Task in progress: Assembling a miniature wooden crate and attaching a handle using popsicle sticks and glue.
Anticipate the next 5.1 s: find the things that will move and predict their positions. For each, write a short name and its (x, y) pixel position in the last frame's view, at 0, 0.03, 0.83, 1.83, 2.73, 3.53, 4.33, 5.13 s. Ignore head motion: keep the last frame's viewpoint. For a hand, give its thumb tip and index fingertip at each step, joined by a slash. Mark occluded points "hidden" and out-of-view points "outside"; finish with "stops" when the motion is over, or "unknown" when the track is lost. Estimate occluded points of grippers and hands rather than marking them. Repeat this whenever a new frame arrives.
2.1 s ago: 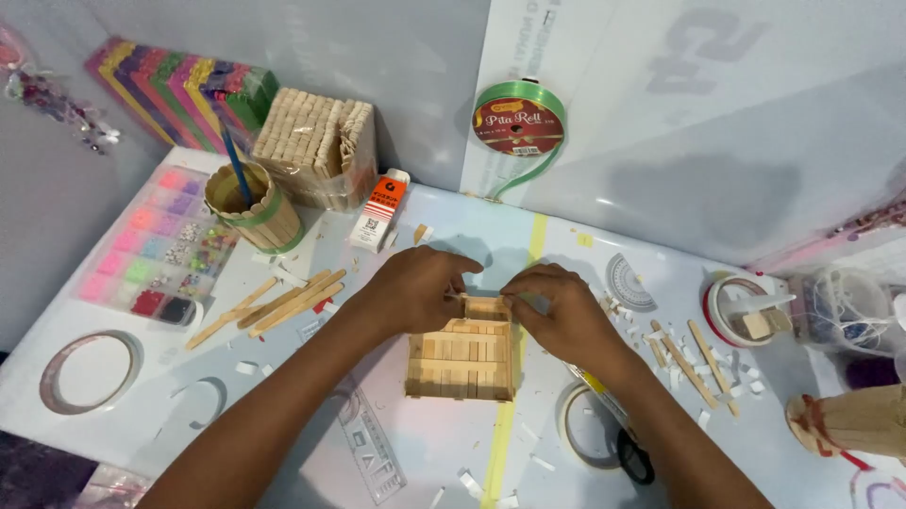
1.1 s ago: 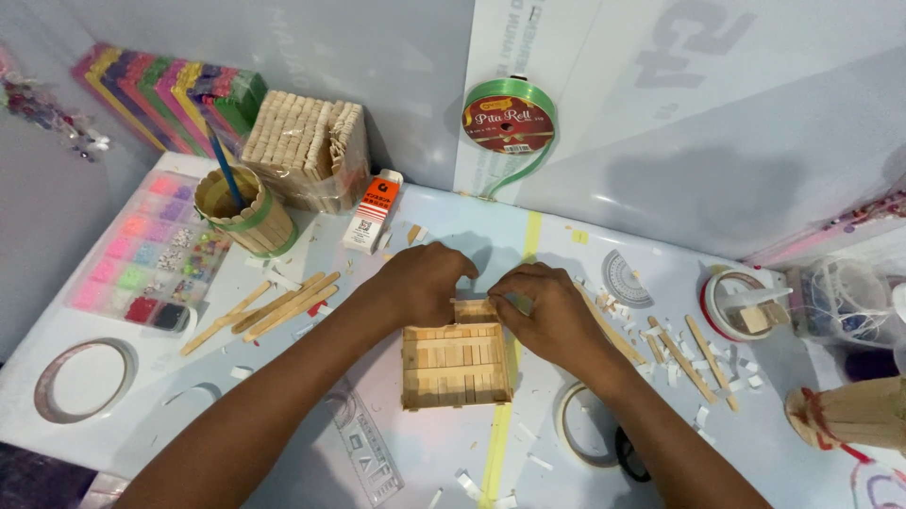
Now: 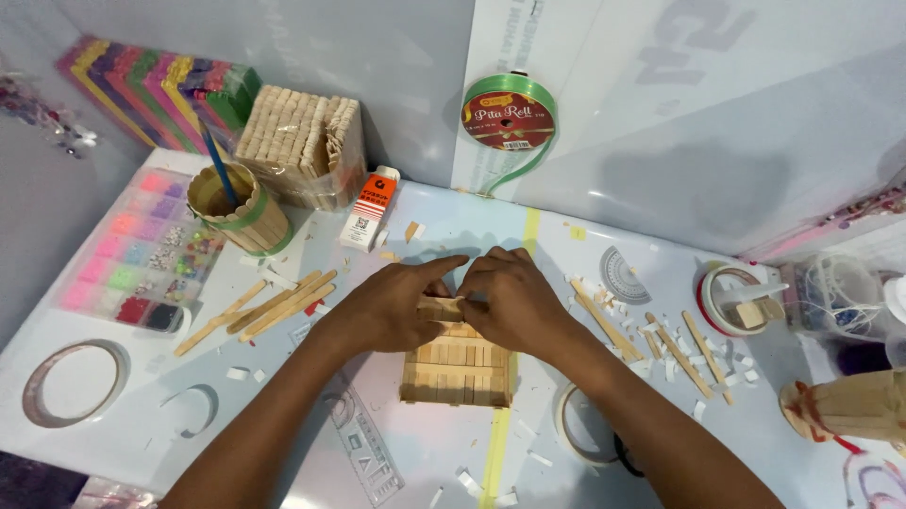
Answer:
yellow utility knife: (592, 380) (592, 380) (592, 380) (592, 380) (592, 380) hidden hidden (571, 362)
small wooden stick piece with tape: hidden hidden hidden (591, 309) (585, 315) (549, 334) (562, 347) (522, 303)
left hand: (436, 331)/(466, 257) (437, 331)/(467, 257) (440, 333)/(471, 260) (439, 332)/(465, 260) (461, 308)/(491, 239) (548, 323)/(554, 323) (550, 344)/(553, 349) (507, 307)/(524, 305)
right hand: (462, 304)/(462, 305) (462, 303)/(463, 304) (466, 308)/(468, 301) (571, 310)/(561, 308) (570, 320)/(570, 322) (554, 346)/(545, 330) (571, 347)/(561, 354) (585, 356)/(586, 339)

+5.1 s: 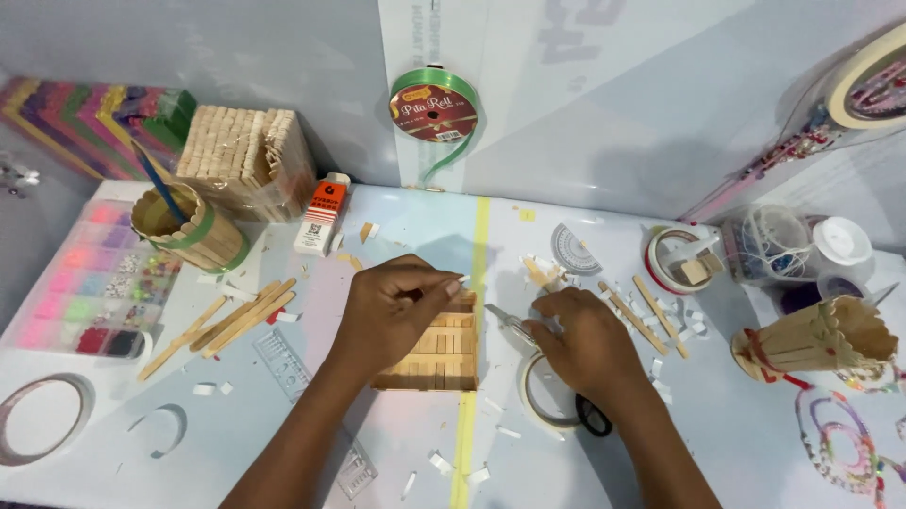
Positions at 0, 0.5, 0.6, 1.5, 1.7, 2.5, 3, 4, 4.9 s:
yellow utility knife: (527, 334) (546, 301) (537, 304) (542, 352) (544, 354) (541, 328) (525, 336) (526, 337) (533, 346)
small wooden stick piece with tape: (462, 280) (468, 292) (476, 295) (504, 323) (506, 324) (505, 315) stops
left hand: (448, 285)/(463, 281) (462, 299)/(474, 293) (473, 301)/(476, 299) (498, 319)/(506, 319) (500, 323)/(510, 322) (501, 319)/(508, 319) (493, 318)/(501, 310) stops
right hand: (537, 325)/(537, 311) (541, 302)/(529, 282) (534, 318)/(524, 281) (515, 331)/(512, 326) (516, 331)/(514, 311) (535, 330)/(525, 309) (517, 338)/(508, 318) (515, 337)/(509, 311) (515, 338)/(509, 307)

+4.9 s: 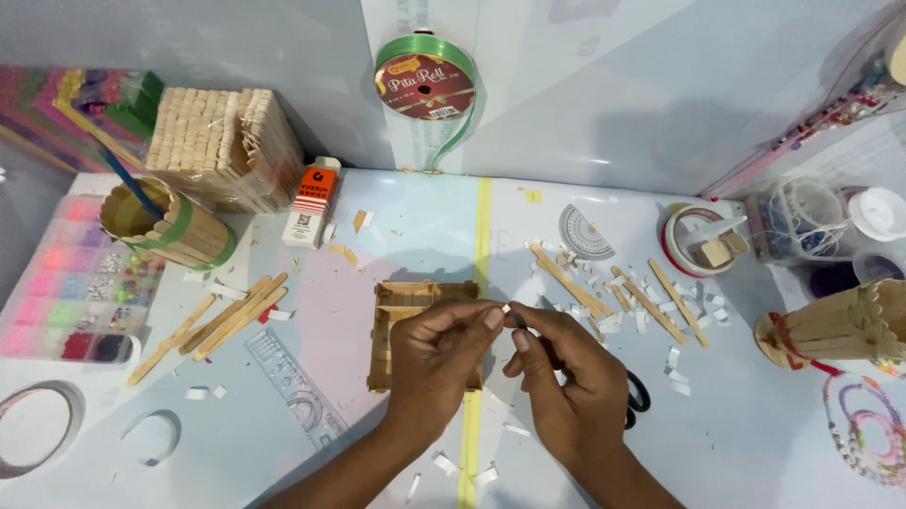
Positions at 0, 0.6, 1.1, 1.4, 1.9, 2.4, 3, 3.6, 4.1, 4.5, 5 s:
yellow utility knife: (541, 346) (547, 355) (542, 345) (542, 345) (545, 352) (546, 347) (543, 349) (554, 356) (566, 353) (566, 354) (573, 351)
small wooden stick piece with tape: (504, 308) (503, 308) (507, 309) (506, 309) (506, 309) (507, 308) (505, 309) (506, 308) (514, 320) (513, 321) (509, 326)
left hand: (496, 318)/(504, 306) (496, 317)/(505, 306) (497, 317)/(507, 307) (498, 319)/(505, 307) (498, 317)/(507, 307) (497, 315)/(506, 305) (498, 318)/(506, 307) (500, 318)/(501, 298) (511, 327)/(511, 307) (503, 329)/(512, 309) (504, 317)/(518, 319)
right hand: (521, 339)/(514, 304) (520, 340)/(513, 307) (523, 337)/(520, 304) (522, 336)/(519, 304) (519, 340)/(519, 305) (521, 338)/(520, 301) (519, 340)/(518, 304) (524, 336)/(514, 317) (526, 329)/(519, 325) (524, 329)/(526, 326) (518, 331)/(517, 334)

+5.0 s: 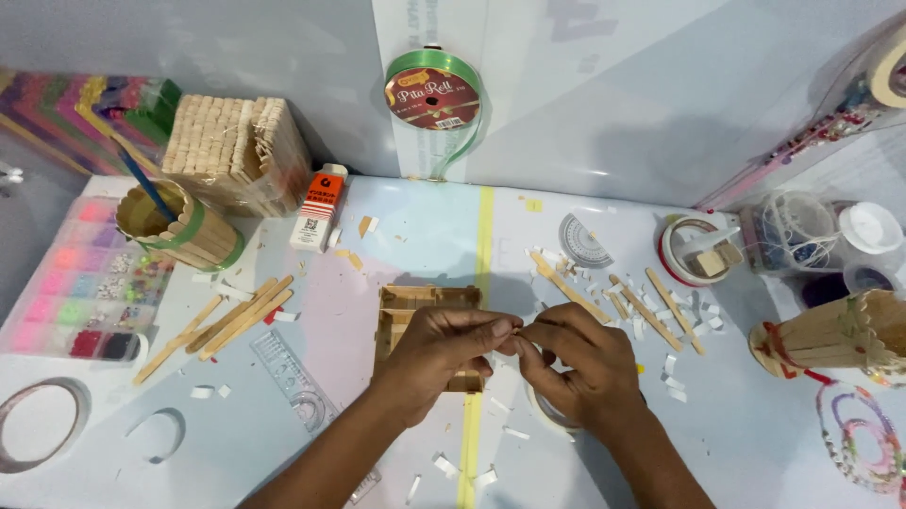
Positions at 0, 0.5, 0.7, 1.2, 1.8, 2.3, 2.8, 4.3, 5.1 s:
yellow utility knife: (573, 353) (585, 347) (585, 345) (578, 344) (573, 344) (624, 320) (611, 319) stops
small wooden stick piece with tape: (511, 329) (511, 339) (511, 339) (503, 327) (483, 295) (476, 291) (499, 316) (431, 290) (427, 295)
left hand: (507, 321)/(520, 323) (512, 333)/(517, 346) (511, 334)/(516, 345) (502, 322)/(514, 324) (478, 297)/(488, 300) (466, 288)/(486, 284) (495, 310)/(505, 310) (405, 293)/(424, 269) (411, 297)/(429, 273)
right hand: (520, 335)/(519, 337) (520, 339)/(526, 342) (523, 339)/(527, 340) (511, 345)/(516, 340) (506, 351)/(513, 356) (529, 309)/(526, 296) (497, 328)/(503, 330) (453, 291)/(450, 287) (442, 296)/(438, 293)

